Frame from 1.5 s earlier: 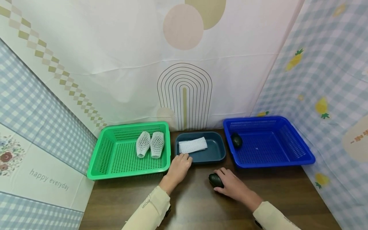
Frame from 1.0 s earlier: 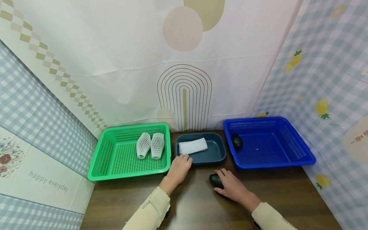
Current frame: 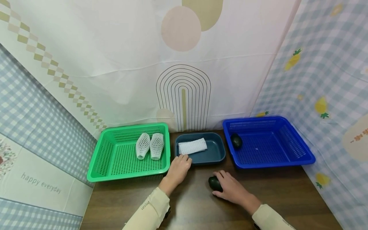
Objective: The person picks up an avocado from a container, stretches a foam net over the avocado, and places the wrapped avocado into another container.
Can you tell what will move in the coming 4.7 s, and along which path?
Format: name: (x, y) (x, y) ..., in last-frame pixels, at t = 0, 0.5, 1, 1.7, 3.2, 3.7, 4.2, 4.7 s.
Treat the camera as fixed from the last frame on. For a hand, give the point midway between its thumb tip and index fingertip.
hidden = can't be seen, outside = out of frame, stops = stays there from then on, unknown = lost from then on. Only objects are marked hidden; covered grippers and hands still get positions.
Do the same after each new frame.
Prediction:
white foam net sleeve: (193, 146) (193, 146) (193, 146) (197, 145) (207, 147) (210, 148) (207, 152) (207, 155)
left hand: (189, 162) (190, 163) (195, 150) (193, 146) (204, 147) (210, 146) (205, 141) (206, 147)
right hand: (214, 182) (213, 174) (212, 159) unknown

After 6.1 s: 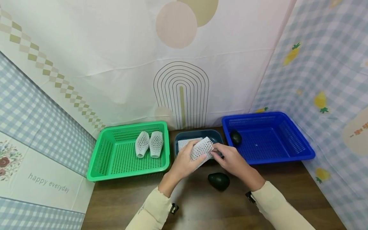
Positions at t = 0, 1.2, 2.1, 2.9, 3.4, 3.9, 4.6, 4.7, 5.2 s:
dark green avocado: (219, 181) (219, 181) (219, 177) (224, 151) (219, 146) (215, 148) (210, 151) stops
white foam net sleeve: (202, 151) (194, 149) (192, 149) (195, 150) (198, 151) (202, 151) stops
left hand: (204, 147) (193, 151) (191, 150) (194, 152) (196, 153) (199, 151) (204, 153) stops
right hand: (211, 152) (216, 174) (219, 176) (225, 150) (222, 145) (216, 149) (214, 151) (213, 151) (209, 152)

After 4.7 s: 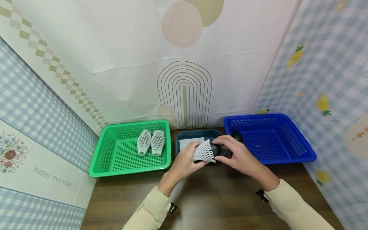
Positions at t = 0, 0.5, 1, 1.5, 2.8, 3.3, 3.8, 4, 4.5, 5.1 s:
dark green avocado: (212, 149) (210, 151) (210, 148) (210, 147) (207, 150) (205, 154) (192, 151) (180, 147) (157, 139) (136, 132)
white foam net sleeve: (203, 151) (203, 152) (202, 150) (204, 148) (207, 150) (207, 153) (194, 149) (182, 146) (158, 138) (137, 131)
left hand: (206, 152) (207, 153) (199, 147) (201, 149) (207, 152) (207, 152) (194, 150) (183, 147) (159, 139) (137, 132)
right hand: (215, 150) (211, 152) (214, 148) (218, 145) (214, 147) (211, 151) (212, 149) (205, 153) (179, 162) (171, 168)

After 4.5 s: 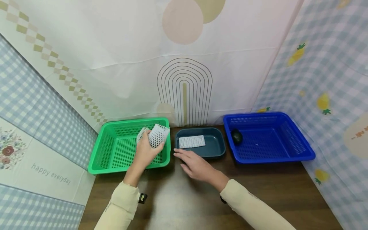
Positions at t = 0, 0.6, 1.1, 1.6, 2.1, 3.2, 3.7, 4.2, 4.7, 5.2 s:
dark green avocado: (156, 137) (136, 130) (130, 133) (129, 137) (130, 139) stops
white foam net sleeve: (158, 136) (136, 129) (130, 133) (129, 139) (130, 141) stops
left hand: (158, 136) (137, 130) (129, 132) (131, 138) (132, 139) (154, 133) (179, 145) (192, 155) stops
right hand: (179, 160) (171, 166) (171, 168) (171, 168) (171, 168) (194, 158) (215, 150) (232, 141) (238, 130) (242, 123)

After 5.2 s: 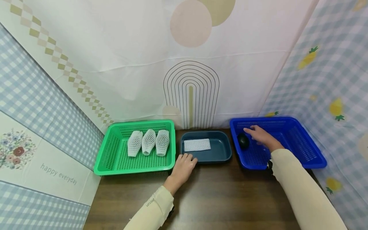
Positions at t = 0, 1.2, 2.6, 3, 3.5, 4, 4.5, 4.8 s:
dark green avocado: (243, 141) (245, 142) (240, 137) (231, 151) (219, 171) (217, 180) stops
right hand: (249, 127) (247, 135) (238, 137) (229, 150) (218, 171) (217, 179) stops

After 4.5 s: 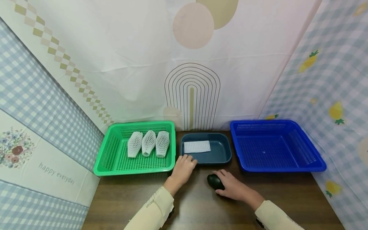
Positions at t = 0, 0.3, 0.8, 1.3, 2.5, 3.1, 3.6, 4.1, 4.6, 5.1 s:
white foam net sleeve: (197, 146) (197, 146) (197, 146) (197, 146) (201, 145) (201, 142) (207, 136) (210, 144) (213, 147) (210, 151)
left hand: (195, 163) (195, 163) (195, 163) (195, 162) (199, 147) (197, 143) (200, 138) (206, 143) (213, 145) (208, 141)
right hand: (215, 180) (215, 180) (216, 176) (217, 175) (216, 155) (219, 149) (224, 140) (219, 147) (218, 151) (220, 155)

